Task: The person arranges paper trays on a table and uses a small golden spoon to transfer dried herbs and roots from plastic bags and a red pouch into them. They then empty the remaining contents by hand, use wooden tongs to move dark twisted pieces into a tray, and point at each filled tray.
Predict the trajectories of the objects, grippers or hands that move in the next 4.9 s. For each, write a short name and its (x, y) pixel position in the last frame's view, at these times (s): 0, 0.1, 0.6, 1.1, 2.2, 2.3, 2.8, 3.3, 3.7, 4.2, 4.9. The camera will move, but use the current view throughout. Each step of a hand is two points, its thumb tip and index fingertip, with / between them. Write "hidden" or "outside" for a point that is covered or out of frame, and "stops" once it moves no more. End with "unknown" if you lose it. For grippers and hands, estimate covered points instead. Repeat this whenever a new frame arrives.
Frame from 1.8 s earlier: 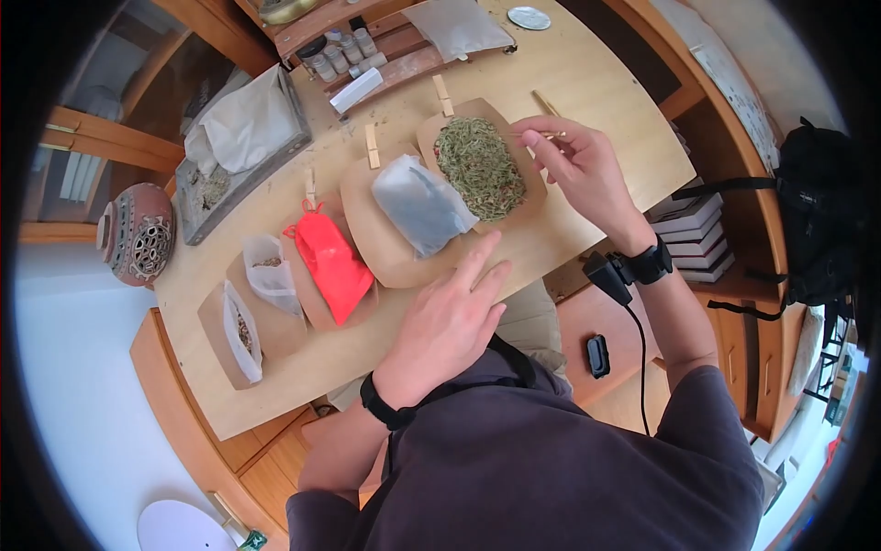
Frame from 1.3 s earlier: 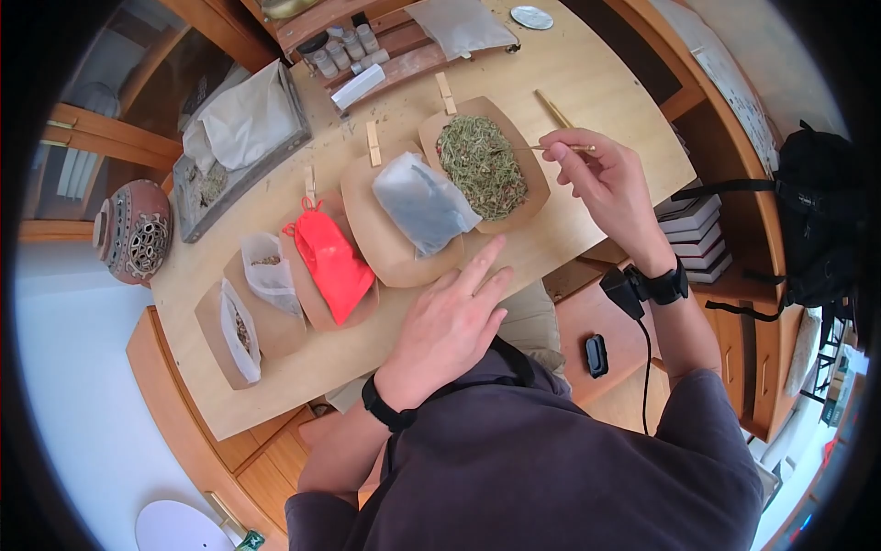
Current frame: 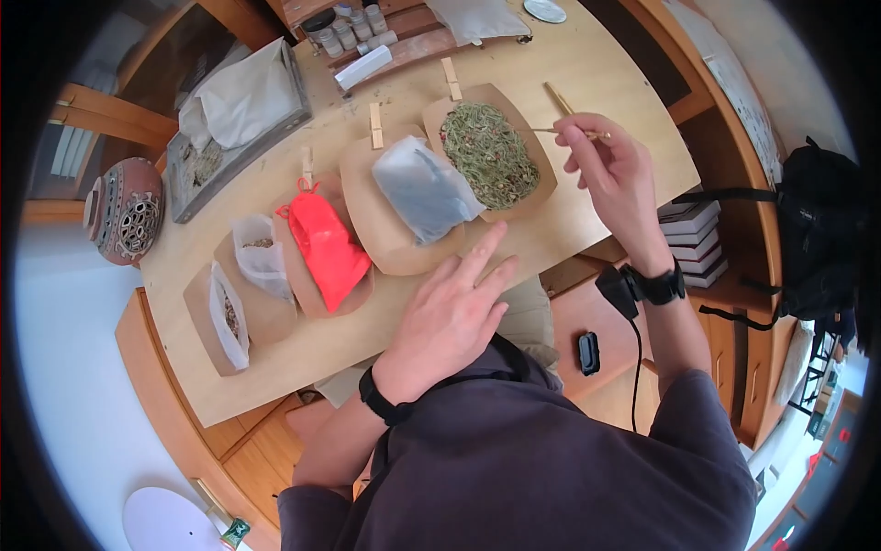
small golden spoon: (562, 131) (547, 116) (512, 120) (551, 111) (227, 369) (230, 364) (298, 323) (451, 237) (389, 275) (279, 340) (236, 379)
left hand: (497, 310)/(510, 266) (497, 310)/(510, 265) (496, 312)/(508, 263) (479, 323)/(489, 277) (288, 383)/(285, 375) (288, 384)/(285, 376) (293, 374)/(292, 364) (306, 360)/(305, 350) (317, 355)/(317, 345) (289, 370)/(288, 360) (286, 387)/(282, 379)
right hand: (568, 136)/(559, 129) (555, 119)/(545, 114) (511, 120)/(503, 113) (569, 118)/(553, 107) (248, 379)/(232, 367) (247, 370)/(235, 359) (311, 319)/(303, 318) (491, 235)/(462, 240) (414, 272)/(408, 275) (286, 348)/(285, 340) (237, 385)/(224, 372)

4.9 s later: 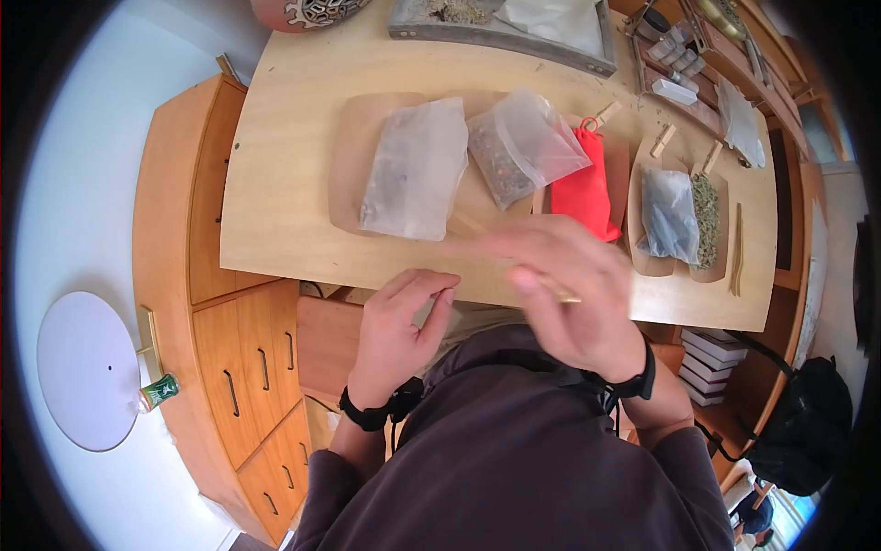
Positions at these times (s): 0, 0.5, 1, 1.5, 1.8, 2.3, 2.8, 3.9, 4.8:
small golden spoon: (516, 264) (641, 263) (714, 272) (652, 262) (575, 258) (452, 252) (626, 261) (643, 258) (426, 247)
left hand: (448, 291)/(452, 281) (481, 285)/(487, 274) (513, 277)/(520, 267) (522, 282)/(528, 271) (507, 286)/(513, 275) (471, 294)/(478, 283) (489, 285)/(495, 277) (513, 282)/(520, 272) (465, 301)/(469, 286)
right hand: (500, 270)/(497, 244) (654, 271)/(640, 265) (728, 286)/(713, 274) (659, 275)/(658, 269) (587, 281)/(583, 260) (475, 301)/(462, 256) (649, 279)/(633, 270) (661, 273)/(650, 271) (444, 285)/(434, 259)

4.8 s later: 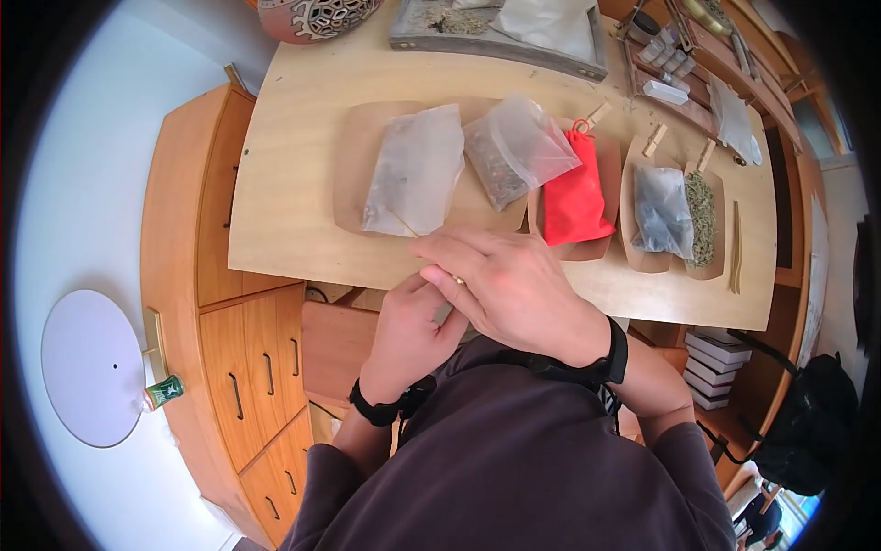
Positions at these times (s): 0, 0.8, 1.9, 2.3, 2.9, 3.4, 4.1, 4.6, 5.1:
small golden spoon: (421, 241) (571, 250) (688, 286) (692, 293) (662, 240) (575, 207) (653, 311) (716, 334) (699, 343)
red drawstring pouch: (574, 191) (574, 191) (574, 191) (574, 191) (574, 191) (549, 205) (621, 239) (656, 295) (655, 328)
brown paper tray with clothespin: (573, 196) (573, 196) (566, 192) (547, 197) (541, 212) (546, 204) stops
left hand: (462, 297)/(466, 283) (495, 292)/(501, 283) (539, 229)/(538, 257) (508, 233)/(510, 257) (508, 271)/(507, 303) (506, 276)/(509, 288) (605, 223)/(644, 179) (606, 281)/(629, 260) (625, 311)/(647, 294)
right hand: (439, 277)/(429, 252) (586, 267)/(578, 258) (707, 307)/(687, 297) (712, 311)/(691, 302) (653, 236)/(642, 256) (563, 209)/(576, 206) (613, 281)/(632, 271) (654, 343)/(692, 287) (651, 352)/(679, 305)

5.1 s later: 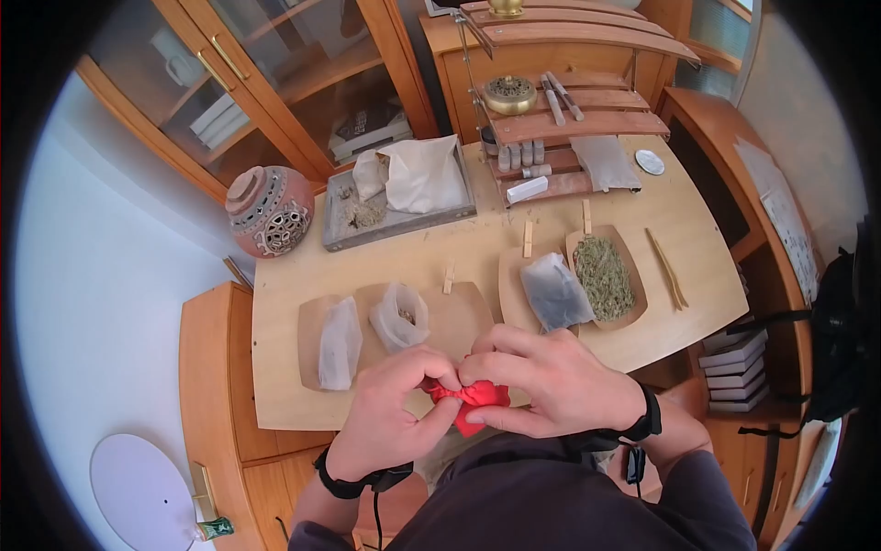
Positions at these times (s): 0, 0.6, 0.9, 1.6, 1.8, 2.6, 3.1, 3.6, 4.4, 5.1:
small golden spoon: (529, 399) (518, 413) (512, 419) (555, 396) (537, 414) (570, 341) (553, 391) (562, 360) (483, 308) (499, 326)
red drawstring pouch: (471, 402) (472, 409) (473, 413) (484, 427) (480, 424) (473, 334) (501, 342) (503, 327) (449, 327) (443, 331)
left hand: (455, 398)/(454, 383) (452, 419)/(458, 413) (455, 420)/(460, 412) (456, 448)/(442, 441) (468, 447)/(451, 437) (452, 374)/(448, 366) (472, 375)/(474, 364) (440, 378)/(437, 369) (443, 393)/(440, 382) (416, 356)/(414, 335)
right hand: (475, 419)/(472, 382) (510, 414)/(492, 405) (504, 420)/(498, 408) (510, 444)/(534, 421) (493, 446)/(516, 421) (561, 338)/(547, 325) (557, 313)/(532, 318) (530, 307)/(528, 296) (447, 331)/(455, 294) (459, 356)/(468, 319)

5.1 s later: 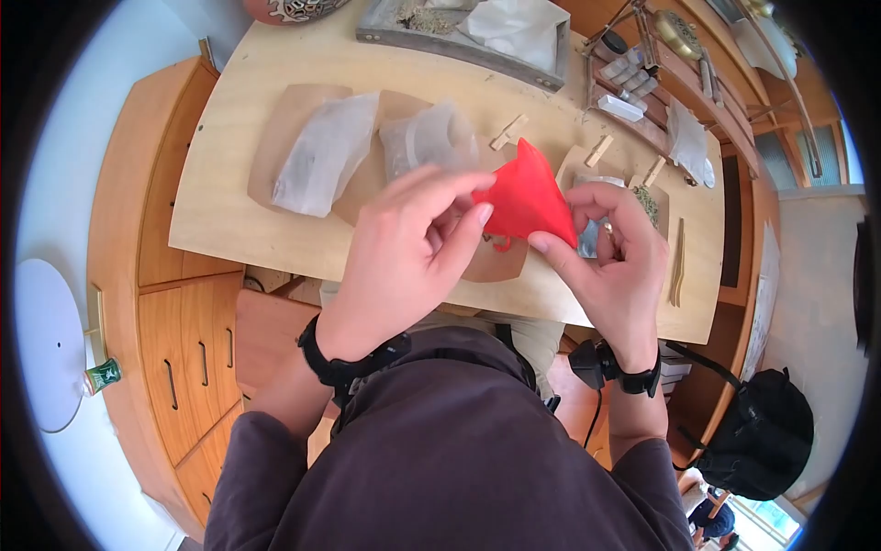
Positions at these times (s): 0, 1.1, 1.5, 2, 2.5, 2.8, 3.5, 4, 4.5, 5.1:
small golden spoon: (610, 234) (610, 256) (610, 256) (630, 253) (646, 267) (658, 286) (682, 285) (666, 277) (692, 163) (675, 183)
red drawstring pouch: (524, 197) (544, 207) (541, 205) (540, 185) (552, 180) (561, 182) (584, 177) (566, 184) (554, 159) (521, 95)
dried root slices: (493, 240) (480, 231) (478, 230) (484, 231) (486, 231) (491, 219) stops
left hand: (477, 213)/(487, 183) (529, 167)/(530, 156) (515, 157)/(520, 139) (495, 151)/(504, 119) (502, 155)/(513, 123) (501, 154)/(514, 127) (515, 152)/(531, 128) (514, 155)/(524, 133) (540, 101)/(562, 116) (476, 34)/(548, 50)
right hand: (534, 240)/(569, 201) (570, 241)/(586, 237) (569, 237)/(583, 228) (584, 217)/(599, 214) (597, 224)/(613, 217) (599, 229)/(620, 224) (619, 223)/(639, 219) (613, 217)/(627, 215) (649, 122)/(632, 125) (617, 154)/(626, 121)

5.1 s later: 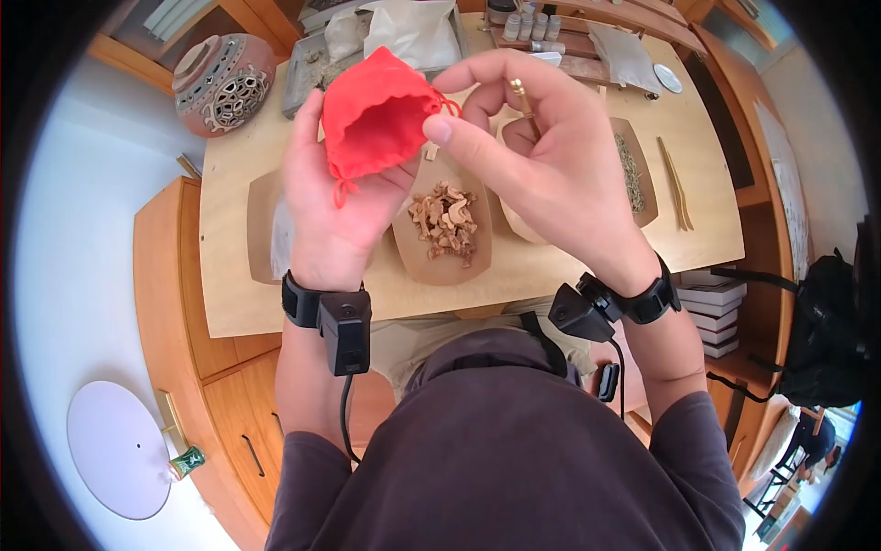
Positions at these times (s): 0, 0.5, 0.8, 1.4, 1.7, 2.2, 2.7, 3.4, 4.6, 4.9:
small golden spoon: (527, 110) (528, 77) (537, 85) (544, 116) (577, 157) (764, 135) (733, 58) (582, 268) (492, 228) (492, 190)
red drawstring pouch: (379, 118) (367, 106) (381, 108) (415, 132) (467, 165) (673, 53) (667, 13) stops
left hand: (316, 97)/(373, 70) (324, 87)/(375, 62) (337, 93)/(388, 68) (378, 111)/(417, 89) (454, 157)/(460, 126) (485, 269)/(513, 251) (408, 300)/(433, 297) (418, 267)/(428, 296) (412, 274)/(410, 261) (413, 273)/(412, 261)
right hand: (437, 126)/(442, 89) (448, 79)/(448, 57) (463, 87)/(461, 69) (493, 98)/(488, 127) (540, 154)/(535, 148) (733, 99)/(727, 83) (712, 41)/(715, 43) (567, 264)/(567, 278) (506, 229)/(495, 227) (509, 199)/(497, 193)

